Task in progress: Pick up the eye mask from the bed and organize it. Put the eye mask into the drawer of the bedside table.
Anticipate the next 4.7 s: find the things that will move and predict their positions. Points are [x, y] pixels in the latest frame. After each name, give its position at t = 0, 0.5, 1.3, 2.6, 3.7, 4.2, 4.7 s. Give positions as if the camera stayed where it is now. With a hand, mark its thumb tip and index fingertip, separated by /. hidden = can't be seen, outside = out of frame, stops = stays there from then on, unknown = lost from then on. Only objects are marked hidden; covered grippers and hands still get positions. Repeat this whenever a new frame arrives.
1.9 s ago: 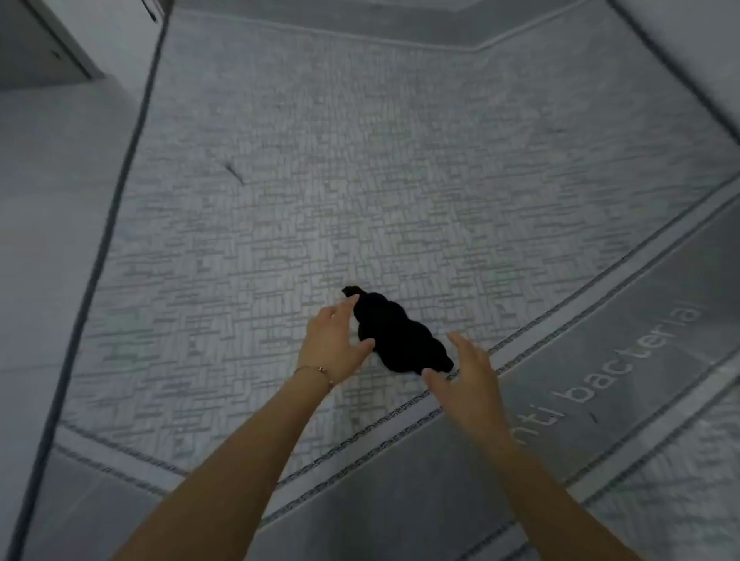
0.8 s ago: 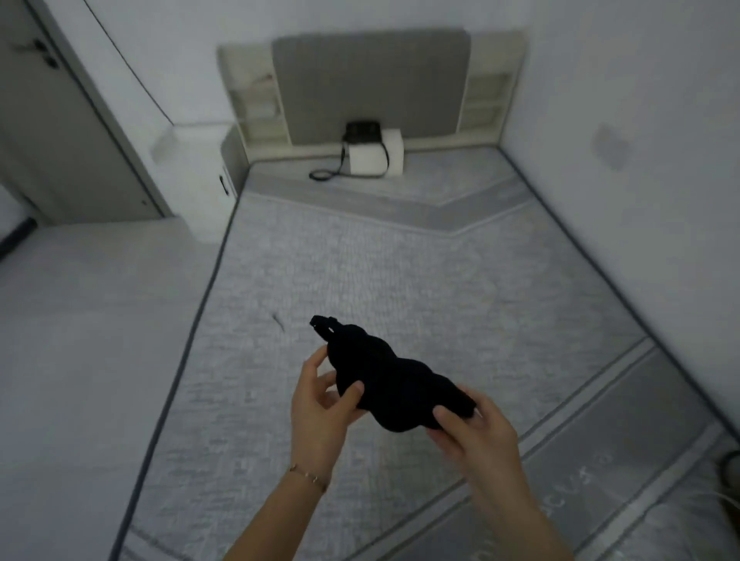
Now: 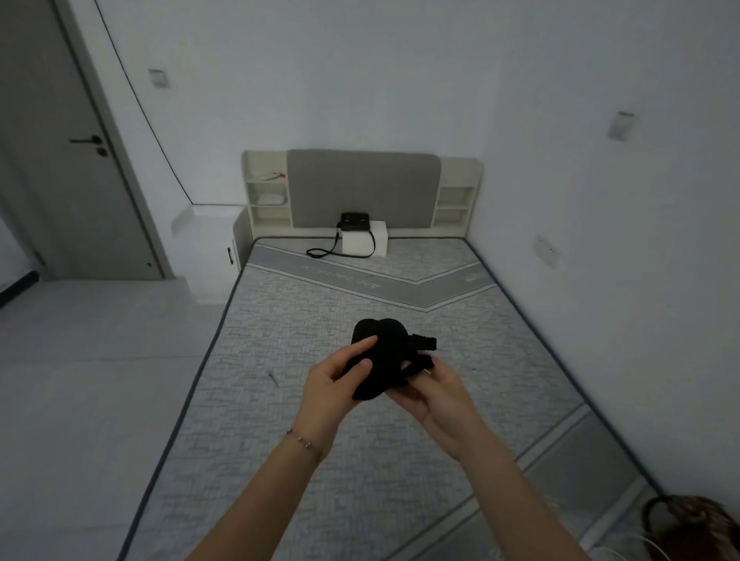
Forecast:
black eye mask: [382, 357] [379, 358] [356, 359] [398, 389] [387, 348] [343, 369] outside
left hand: [368, 363]/[378, 339] [367, 367]/[373, 342] [337, 368]/[349, 344] [373, 387]/[396, 369] [371, 361]/[369, 315] [326, 395]/[329, 343] outside
right hand: [401, 364]/[391, 349] [384, 389]/[402, 363] [501, 366]/[498, 344] [401, 374]/[399, 347] [405, 372]/[417, 328] [372, 392]/[370, 353] outside/[82, 541]

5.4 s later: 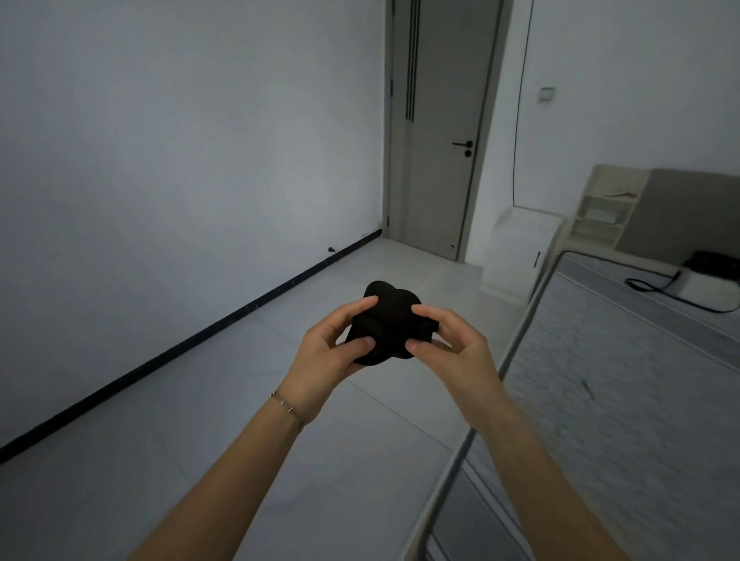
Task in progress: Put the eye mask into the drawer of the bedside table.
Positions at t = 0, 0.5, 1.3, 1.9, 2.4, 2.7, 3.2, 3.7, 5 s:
black eye mask: [391, 323] [395, 238] [478, 172] [540, 161] [573, 156] [593, 162] [614, 186] [616, 208] [601, 213]
left hand: [370, 344]/[377, 302] [379, 247]/[388, 221] [465, 176]/[474, 161] [529, 163]/[538, 152] [564, 159]/[572, 148] [585, 165]/[594, 155] [606, 188]/[613, 184] [604, 206]/[604, 212] [600, 215]/[599, 221]
right hand: [412, 347]/[413, 313] [404, 252]/[409, 231] [479, 181]/[486, 168] [543, 167]/[549, 159] [574, 162]/[580, 153] [594, 167]/[600, 159] [613, 190]/[621, 182] [615, 215]/[623, 208] [595, 215]/[600, 219]

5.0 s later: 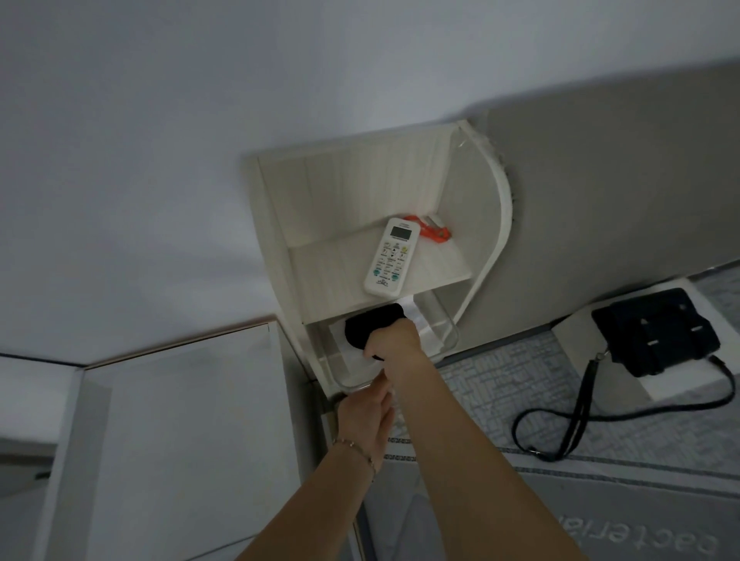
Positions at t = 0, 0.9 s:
left hand: [395, 376]/[396, 378] [385, 373]/[384, 352]
right hand: [367, 350]/[382, 340] [398, 374]/[422, 345]

